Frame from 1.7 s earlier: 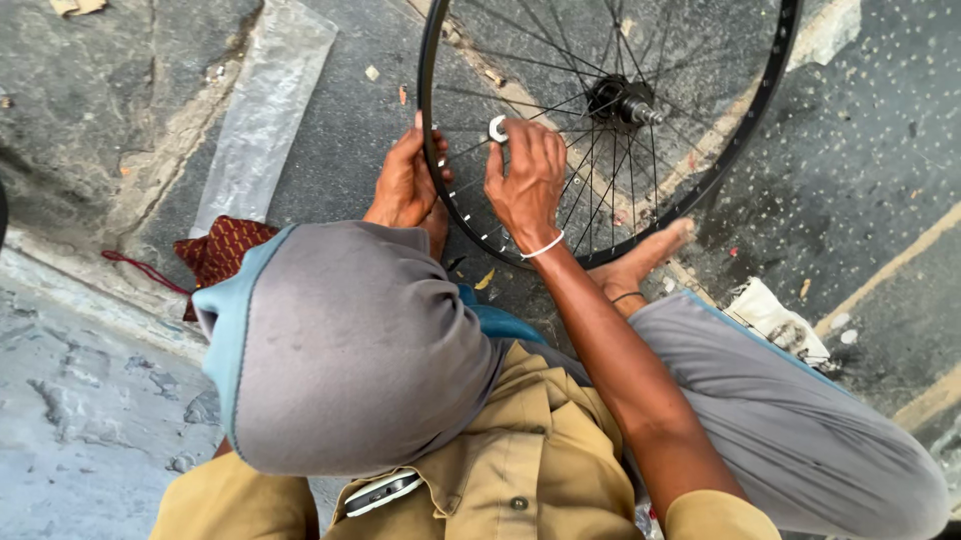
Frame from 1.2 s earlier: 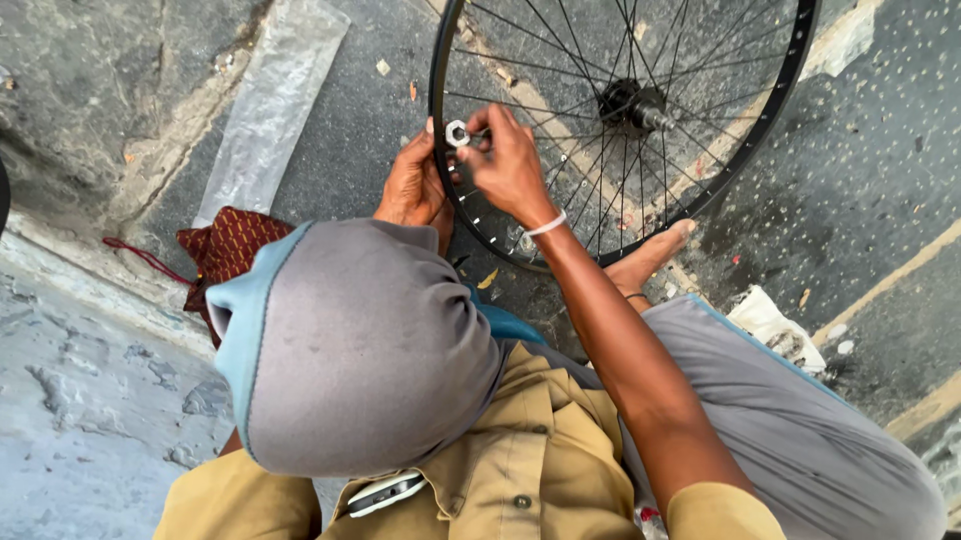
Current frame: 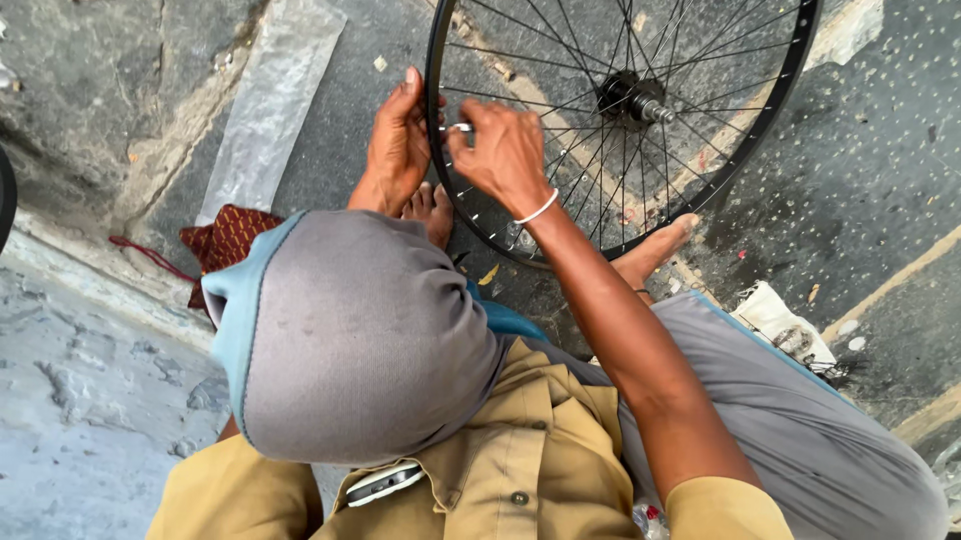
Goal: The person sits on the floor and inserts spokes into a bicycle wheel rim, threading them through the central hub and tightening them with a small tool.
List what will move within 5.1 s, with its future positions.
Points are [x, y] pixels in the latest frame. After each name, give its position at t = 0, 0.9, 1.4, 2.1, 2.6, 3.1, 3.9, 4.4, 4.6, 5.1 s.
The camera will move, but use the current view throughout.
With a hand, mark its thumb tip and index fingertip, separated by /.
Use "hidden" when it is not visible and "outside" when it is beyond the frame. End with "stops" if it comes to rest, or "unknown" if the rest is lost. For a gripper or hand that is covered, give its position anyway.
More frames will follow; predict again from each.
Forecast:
small round metal spoke wrench: [461, 129] [450, 125] [440, 124] [442, 118] [438, 134] [449, 119] [450, 125] [467, 128] [477, 112] [448, 117]
left hand: [404, 77]/[428, 92] [417, 124]/[432, 118] [419, 123]/[433, 118] [423, 125]/[440, 121] [420, 124]/[432, 125] [419, 112]/[434, 116] [423, 126]/[437, 119] [391, 71]/[415, 89] [407, 78]/[417, 99] [418, 115]/[430, 116]
right hand: [459, 133]/[472, 127] [449, 144]/[455, 118] [437, 146]/[442, 119] [445, 142]/[451, 124] [454, 136]/[450, 117] [541, 295]/[543, 287] [451, 141]/[447, 121] [466, 129]/[474, 118] [465, 120]/[478, 110] [455, 133]/[459, 114]

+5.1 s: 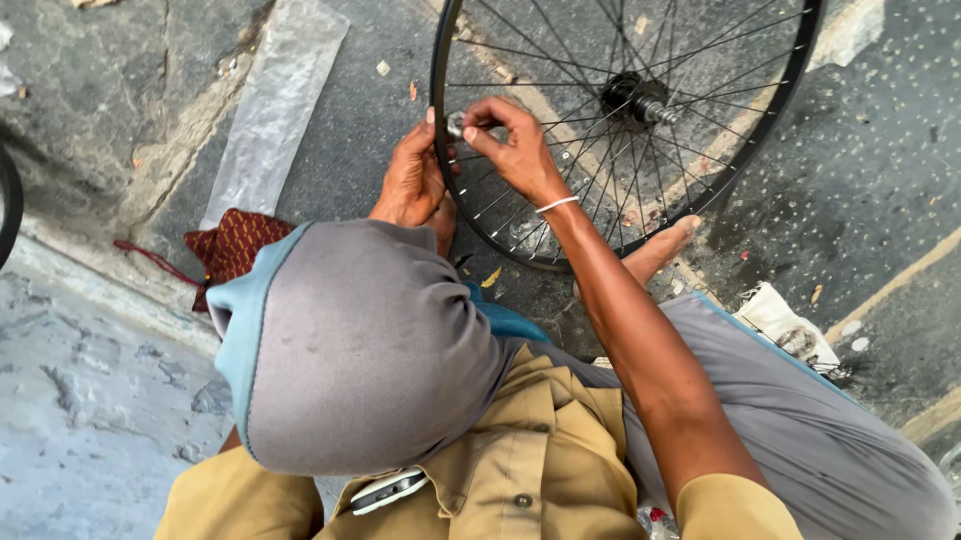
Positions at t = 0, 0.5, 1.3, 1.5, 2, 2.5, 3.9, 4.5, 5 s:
small round metal spoke wrench: [458, 125] [459, 128] [458, 134] [460, 135] [452, 133] [458, 123] [450, 133] [481, 128] [460, 117]
left hand: [428, 122]/[440, 123] [432, 126]/[445, 124] [435, 126]/[451, 122] [435, 127]/[456, 125] [434, 125]/[454, 122] [431, 123]/[444, 121] [432, 123]/[447, 127] [420, 81]/[438, 99] [427, 112]/[442, 120]
right hand: [464, 140]/[469, 121] [473, 147]/[474, 107] [462, 152]/[463, 111] [465, 150]/[474, 130] [467, 141]/[469, 121] [458, 142]/[471, 114] [465, 139]/[469, 119] [476, 132]/[489, 120] [457, 138]/[460, 105]

